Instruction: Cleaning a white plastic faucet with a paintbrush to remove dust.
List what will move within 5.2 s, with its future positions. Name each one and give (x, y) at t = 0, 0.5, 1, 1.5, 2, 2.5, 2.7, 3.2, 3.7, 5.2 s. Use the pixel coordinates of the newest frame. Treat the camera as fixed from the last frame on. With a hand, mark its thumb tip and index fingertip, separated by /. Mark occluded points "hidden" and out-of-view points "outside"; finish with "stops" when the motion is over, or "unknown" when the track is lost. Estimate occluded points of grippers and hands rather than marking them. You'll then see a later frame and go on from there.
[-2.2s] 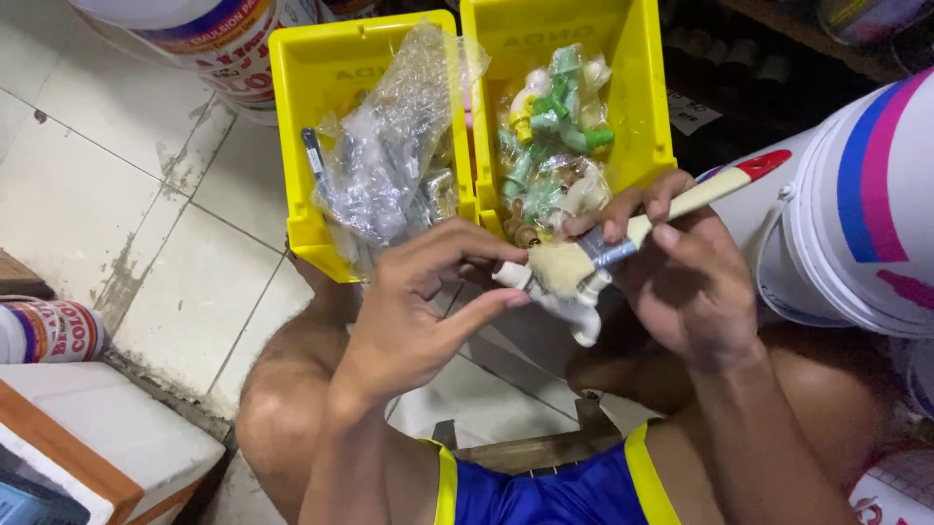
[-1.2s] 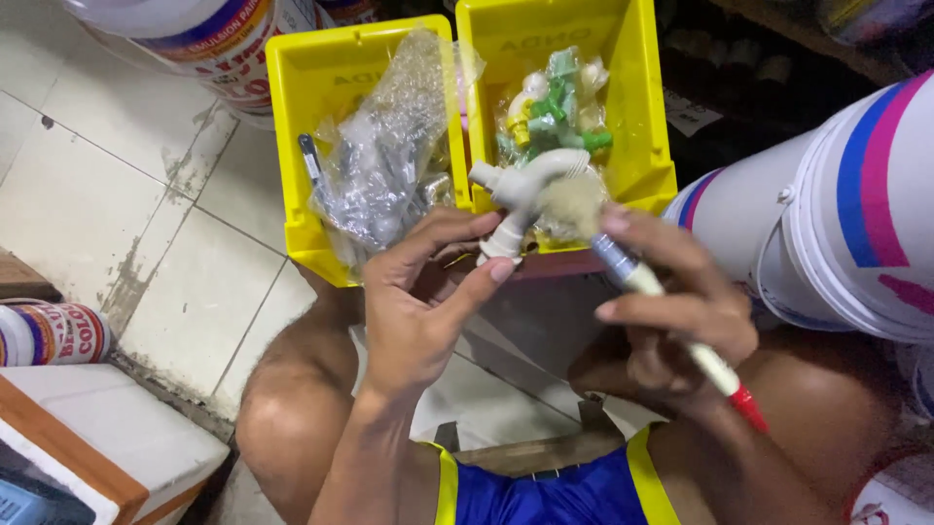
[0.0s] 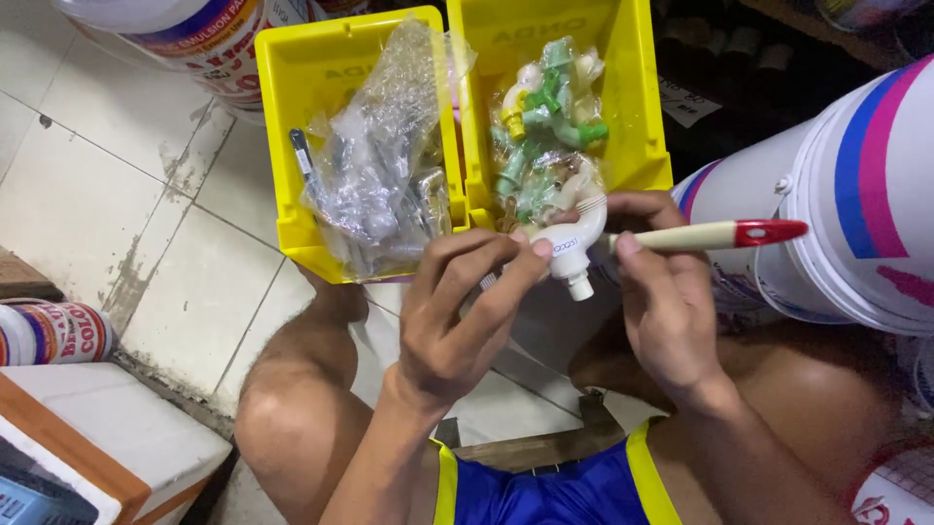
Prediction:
white plastic faucet: (566, 244) (544, 227) (526, 216) (516, 206) (518, 185) (524, 198) (526, 199) (511, 184) (521, 197) (501, 187)
paintbrush with red-tipped cream handle: (674, 239) (673, 241) (695, 309) (622, 348) (640, 327) (669, 314) (681, 302) (597, 334) (559, 350) (628, 346)
left hand: (538, 267)/(539, 250) (499, 249)/(496, 214) (475, 239)/(489, 212) (492, 254)/(486, 224) (517, 250)/(502, 216) (529, 261)/(516, 218) (521, 264)/(510, 220) (493, 255)/(490, 200) (481, 274)/(498, 209) (481, 242)/(466, 193)
right hand: (617, 242)/(605, 209) (621, 236)/(602, 201) (581, 374)/(637, 291) (609, 374)/(562, 331) (591, 329)/(569, 317) (610, 367)/(599, 297) (593, 377)/(611, 276) (556, 333)/(528, 303) (547, 382)/(514, 345) (595, 310)/(568, 292)

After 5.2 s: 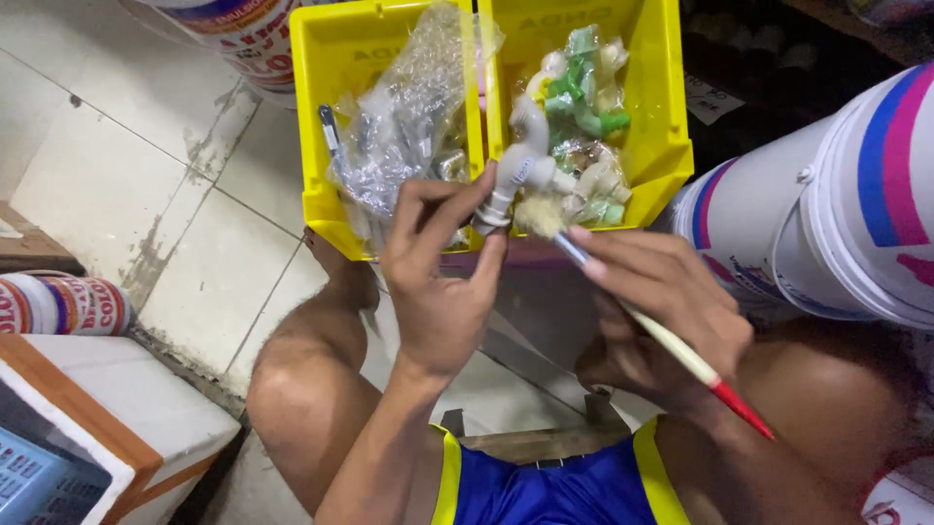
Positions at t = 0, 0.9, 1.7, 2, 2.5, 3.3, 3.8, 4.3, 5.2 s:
white plastic faucet: (520, 165) (454, 127) (481, 141) (467, 139) (431, 213) (478, 196) (506, 203) (541, 212) (549, 217)
paintbrush with red-tipped cream handle: (642, 315) (710, 152) (605, 87) stops
brown hose nozzle connector: hidden (535, 216) (535, 216) (535, 216) hidden hidden (583, 233) (588, 250) (590, 269)
left hand: (497, 220)/(486, 169) (459, 197)/(428, 152) (474, 204)/(447, 154) (455, 203)/(432, 157) (400, 215)/(438, 167) (496, 217)/(475, 141) (545, 244)/(503, 150) (552, 267)/(523, 199) (563, 270)/(550, 220)
right hand: (609, 285)/(583, 266) (708, 140)/(708, 126) (554, 236)/(552, 203) (548, 230)/(552, 195) (555, 241)/(541, 223) (556, 229)/(537, 208) (604, 246)/(588, 218) (589, 246)/(587, 237) (564, 286)/(578, 284)

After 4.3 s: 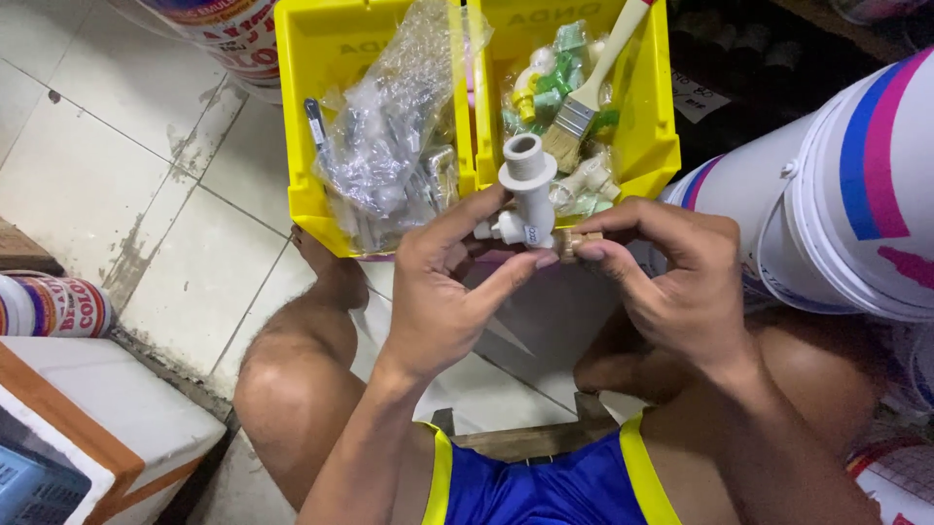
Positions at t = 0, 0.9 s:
left hand: (544, 263)/(515, 194) (554, 265)/(542, 214)
right hand: (580, 241)/(579, 233) (555, 281)/(569, 279)

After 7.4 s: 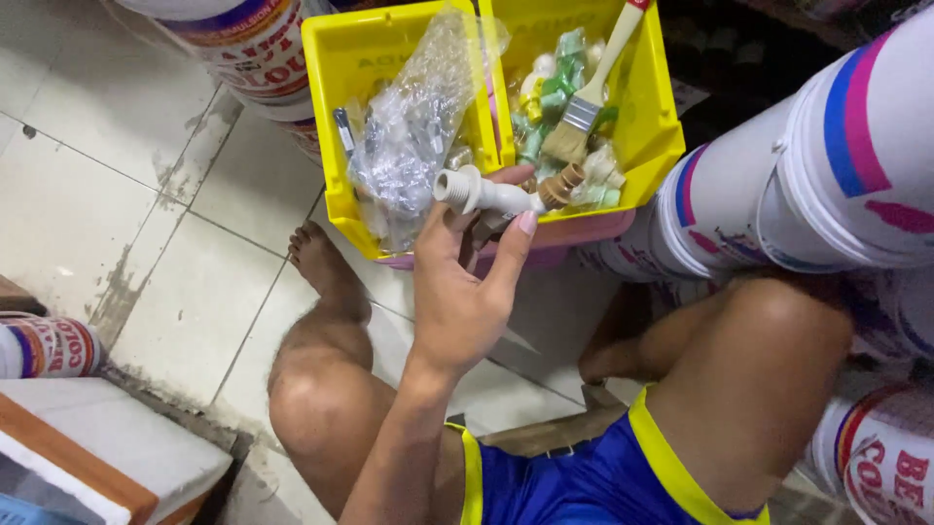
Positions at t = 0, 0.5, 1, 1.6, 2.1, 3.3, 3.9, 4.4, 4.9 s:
white plastic faucet: (493, 195) (507, 199) (481, 194) (465, 181) (454, 174) (457, 196) (473, 177) (502, 249) (562, 262)
paintbrush with red-tipped cream handle: (598, 80) (598, 80) (598, 80) (596, 70) (677, 124) (694, 260) (701, 230) (726, 237) (770, 182)
brown hose nozzle connector: (560, 187) (571, 185) (543, 182) (529, 175) (510, 148) (522, 163) (527, 163) (532, 164) (570, 160)
left hand: (530, 216)/(527, 192) (540, 220)/(540, 207) (514, 213)/(510, 191) (514, 203)/(503, 180) (495, 186)/(485, 158) (503, 194)/(498, 172) (501, 198)/(517, 178) (539, 227)/(515, 176) (554, 210)/(561, 192)

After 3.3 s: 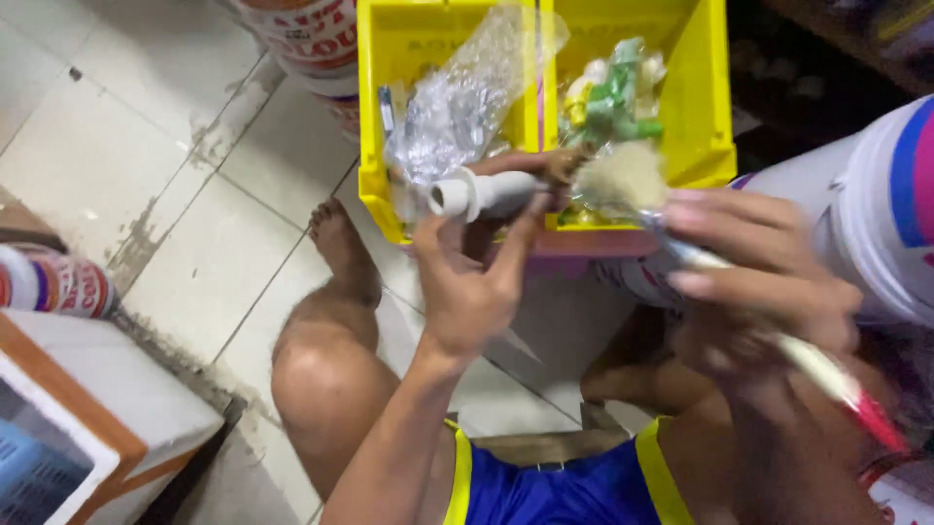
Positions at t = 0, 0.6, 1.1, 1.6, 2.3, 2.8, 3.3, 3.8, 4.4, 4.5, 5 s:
white plastic faucet: (493, 193) (511, 176) (533, 253) (591, 275) (563, 215) (468, 161) (449, 166) (454, 171) (485, 171) (480, 171) (467, 156)
paintbrush with red-tipped cream handle: (737, 292) (745, 262) (774, 273) (830, 222) (781, 215) (600, 156) (575, 210) (565, 202) (765, 200) (752, 280) (766, 252)
brown hose nozzle connector: (565, 168) (571, 169) (577, 170) (614, 172) (624, 165) (535, 142) (519, 156) (526, 169) (552, 167) (551, 171) (542, 156)
left hand: (541, 197)/(539, 174) (536, 202)/(556, 183) (574, 235)/(558, 180) (588, 222)/(602, 204) (586, 214)/(584, 182) (518, 177)/(509, 150) (491, 184)/(480, 150) (504, 195)/(486, 159) (523, 189)/(508, 155) (529, 192)/(517, 159) (517, 188)/(504, 154)
right hand: (684, 268)/(668, 252) (699, 236)/(711, 234) (703, 240)/(710, 243) (747, 206)/(776, 199) (734, 198)/(746, 206) (590, 164)/(593, 137) (575, 199)/(565, 186) (638, 237)/(569, 189) (721, 220)/(730, 190) (701, 260)/(707, 240) (751, 312)/(718, 253)

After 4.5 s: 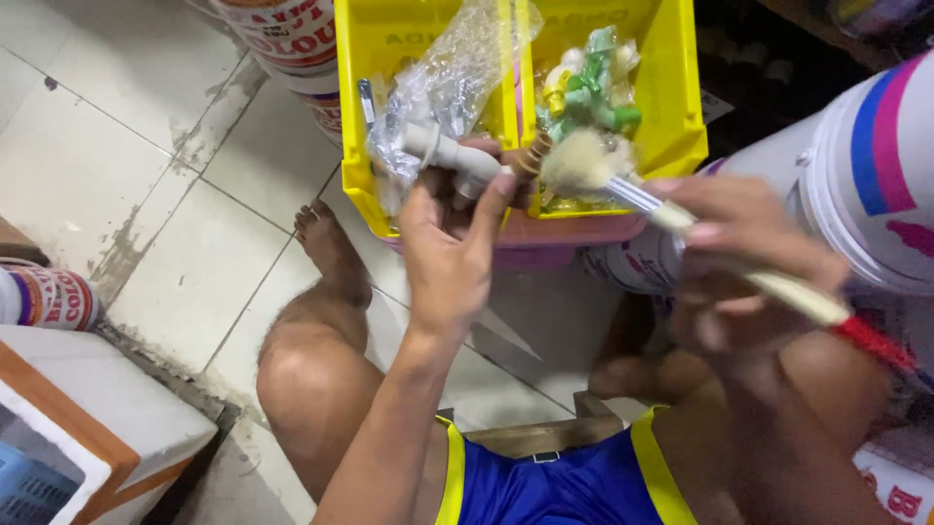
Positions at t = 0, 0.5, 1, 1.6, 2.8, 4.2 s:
white plastic faucet: (460, 159) (447, 144) (456, 180) (532, 218) (520, 217) (499, 232)
paintbrush with red-tipped cream handle: (722, 251) (732, 222) (686, 179) (756, 148) (636, 251) (645, 279)
brown hose nozzle connector: (528, 156) (519, 142) (525, 158) (587, 186) hidden hidden
left hand: (508, 177)/(495, 146) (495, 173)/(483, 141) (510, 184)/(494, 157) (542, 210)/(561, 195) (564, 220)/(511, 147) (545, 226)/(507, 165)
right hand: (674, 234)/(679, 215) (719, 278)/(688, 226) (673, 200)/(677, 179) (743, 157)/(756, 144) (608, 271)/(603, 249) (627, 289)/(618, 269)

